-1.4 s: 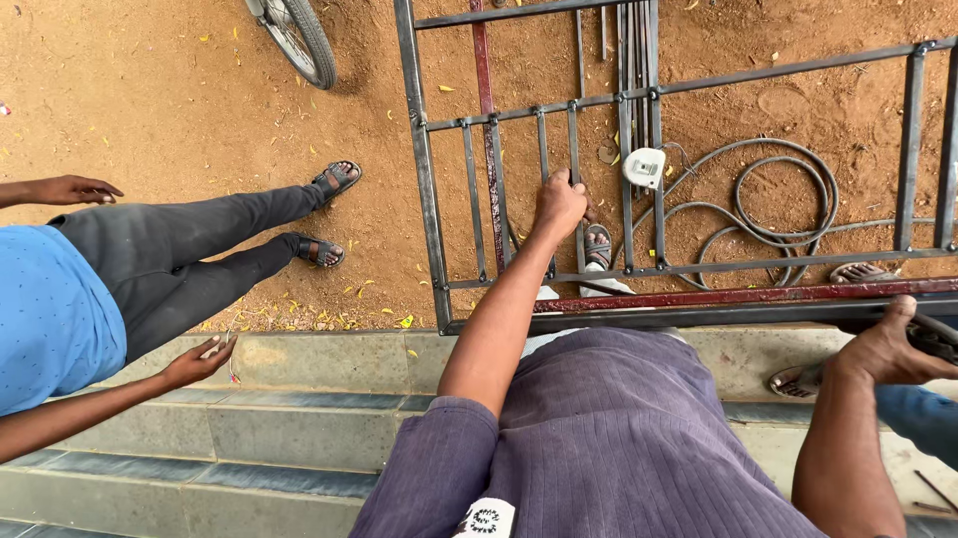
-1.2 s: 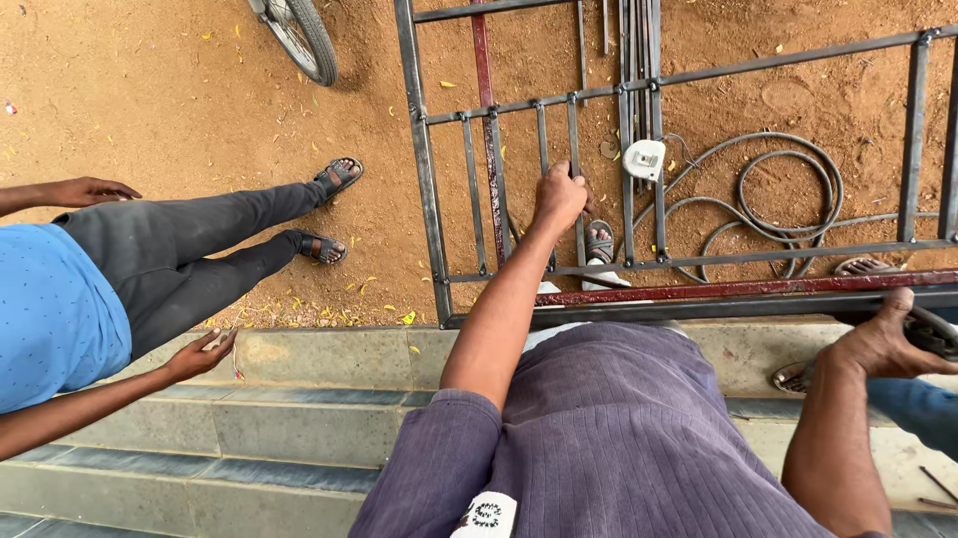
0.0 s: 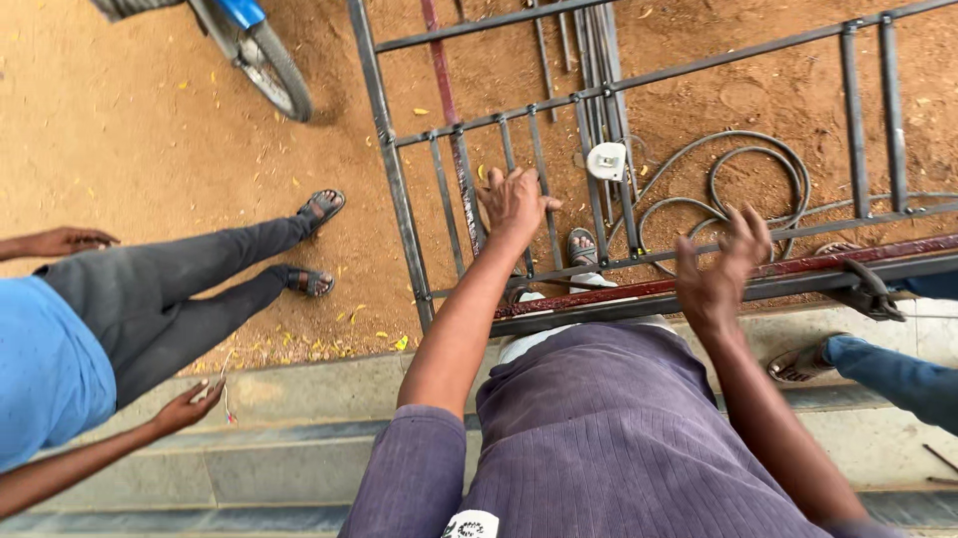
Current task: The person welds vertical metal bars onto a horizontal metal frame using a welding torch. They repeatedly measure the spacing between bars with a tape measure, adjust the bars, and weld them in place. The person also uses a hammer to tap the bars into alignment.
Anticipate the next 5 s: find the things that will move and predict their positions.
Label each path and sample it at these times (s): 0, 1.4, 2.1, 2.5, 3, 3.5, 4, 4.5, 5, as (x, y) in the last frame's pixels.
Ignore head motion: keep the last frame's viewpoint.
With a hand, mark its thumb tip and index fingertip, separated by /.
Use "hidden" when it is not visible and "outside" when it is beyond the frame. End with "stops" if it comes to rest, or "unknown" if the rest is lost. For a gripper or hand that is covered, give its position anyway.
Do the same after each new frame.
white and green tape measure: (606, 161) (715, 537) (672, 511) (739, 302) (719, 231) (705, 221) (707, 222) (742, 224) (738, 227)
right hand: (686, 242)/(739, 210) outside/(668, 531) outside (719, 339)/(697, 318) (689, 250)/(690, 240) (679, 239)/(678, 228) (681, 239)/(681, 230) (717, 239)/(713, 233) (714, 241)/(711, 236)

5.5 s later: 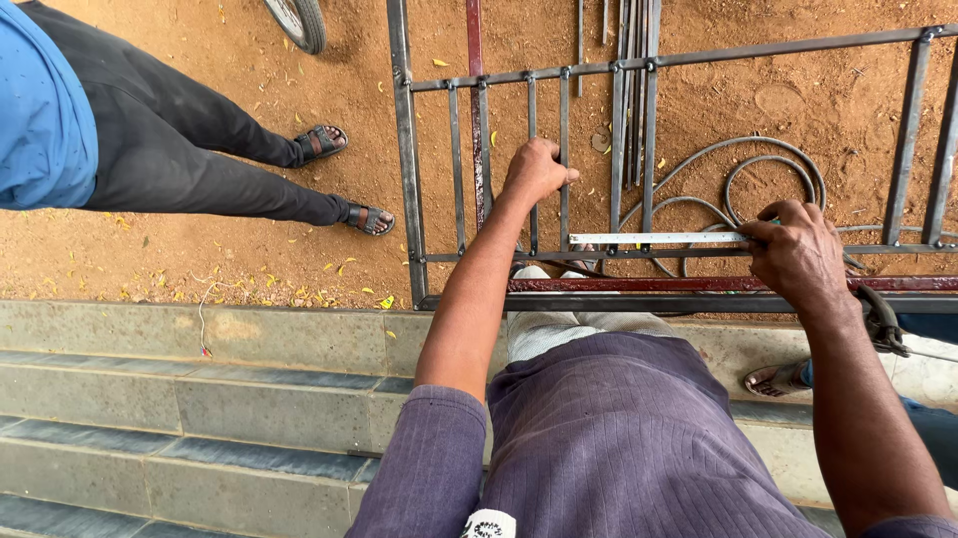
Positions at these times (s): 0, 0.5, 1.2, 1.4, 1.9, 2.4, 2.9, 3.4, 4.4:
white and green tape measure: (772, 227) (802, 219) (650, 244) (654, 259) stops
black welding electrode holder: (879, 321) (879, 321) (879, 321) (879, 321) (873, 341) (885, 358) (664, 479) (603, 448) (606, 437)
left hand: (578, 175)/(562, 169) (559, 183)/(544, 179) (572, 177)/(557, 176) (573, 178)/(556, 176) (574, 183)/(557, 179) (579, 183)/(561, 178) stops
right hand: (745, 243)/(742, 232) (770, 227)/(779, 205) (646, 244)/(651, 223) (727, 270)/(735, 277) (839, 318)/(845, 338) (868, 345)/(883, 343) (601, 424)/(692, 420) (568, 411)/(643, 360) (566, 407)/(633, 352)

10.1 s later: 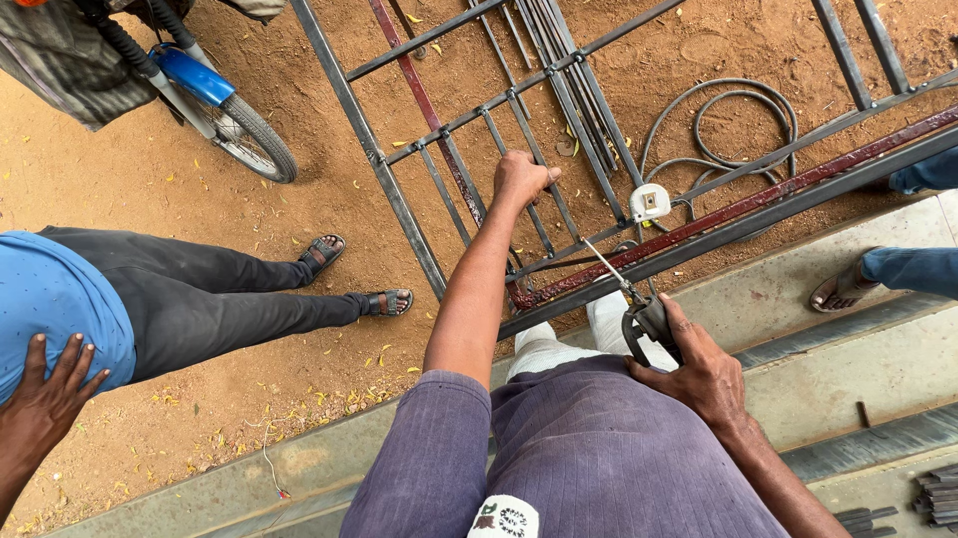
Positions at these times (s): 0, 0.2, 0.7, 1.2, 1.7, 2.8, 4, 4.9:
black welding electrode holder: (650, 323) (650, 324) (650, 323) (653, 322) (656, 319) (652, 322) (725, 303) (802, 319)
left hand: (558, 173)/(540, 179) (557, 174)/(538, 180) (558, 174)/(538, 181) (559, 172)/(539, 176) (558, 174)/(538, 178) (558, 172)/(542, 181) (553, 183)/(535, 182) (557, 188)/(518, 141)
right hand: (631, 369)/(665, 294) (631, 369)/(666, 294) (630, 368)/(667, 291) (633, 367)/(668, 291) (633, 363)/(673, 289) (633, 365)/(667, 291) (673, 327)/(744, 268) (733, 330)/(822, 299)

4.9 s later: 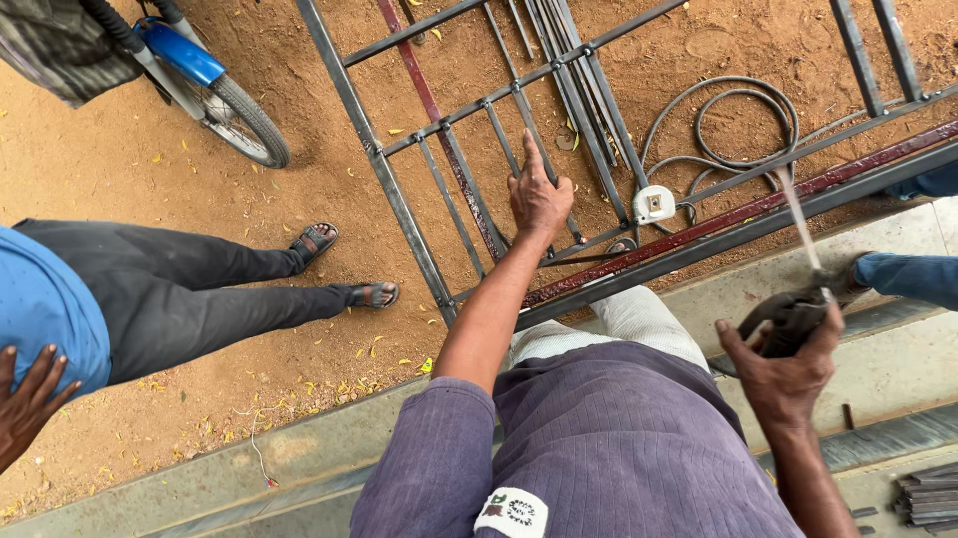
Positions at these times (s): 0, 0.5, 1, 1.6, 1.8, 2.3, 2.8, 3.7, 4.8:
white and green tape measure: (654, 205) (654, 205) (654, 205) (654, 205) (654, 205) (654, 205) (654, 205) (616, 247) (723, 199)
black welding electrode holder: (793, 320) (875, 281) (953, 257) (951, 246) (951, 243) outside outside hidden outside
left hand: (555, 182)/(518, 134) (529, 195)/(492, 146) (514, 194)/(484, 160) (510, 194)/(491, 183) (500, 195)/(480, 187) (461, 214)/(444, 208) (468, 239)/(449, 234) (627, 255)/(594, 221) (608, 283)/(584, 243)
right hand: (726, 329)/(814, 301) (799, 293)/(880, 285) (869, 290)/outside (878, 237)/(951, 224) (901, 238)/outside outside outside (909, 193)/outside (675, 177)/(661, 201)

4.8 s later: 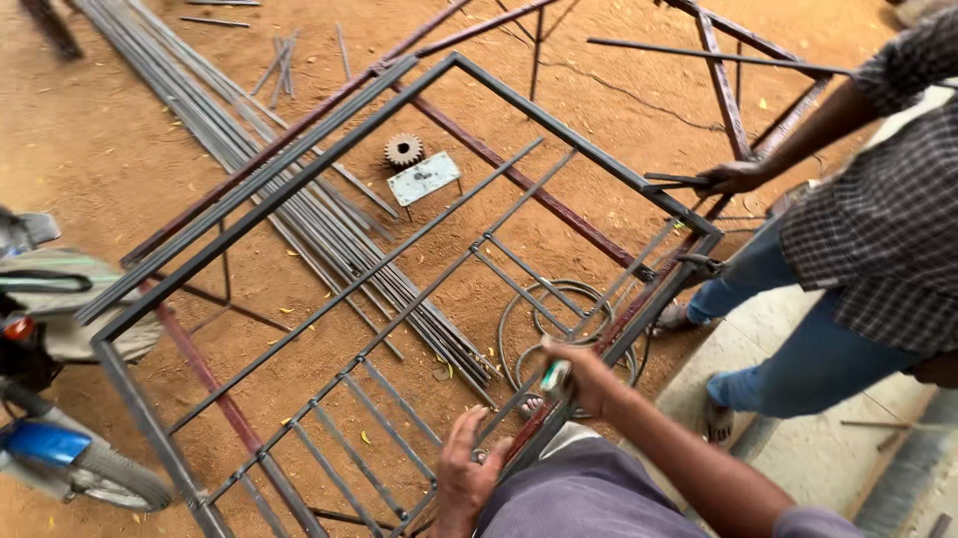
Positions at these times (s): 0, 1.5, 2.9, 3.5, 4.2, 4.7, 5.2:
white and green tape measure: (555, 377) (782, 239) (657, 284) (657, 281) (622, 414) (705, 435) (705, 435)
short grey metal bar: (678, 176) (805, 193) (628, 226) (616, 235) (621, 221) stops
short grey metal bar: (674, 185) (807, 210) (621, 240) (642, 225) (517, 341) (501, 327) (503, 321)
left hand: (508, 442)/(482, 408) (561, 423)/(542, 405) (575, 442)/(556, 428) (575, 433)/(559, 420) (522, 331)/(517, 341) (506, 315)/(487, 315) (508, 311)/(499, 321)
right hand: (547, 342)/(543, 360) (821, 191)/(796, 196) (623, 262)/(622, 266) (632, 251)/(641, 264) (574, 382)/(573, 361) (678, 390)/(685, 383) (681, 393)/(693, 388)

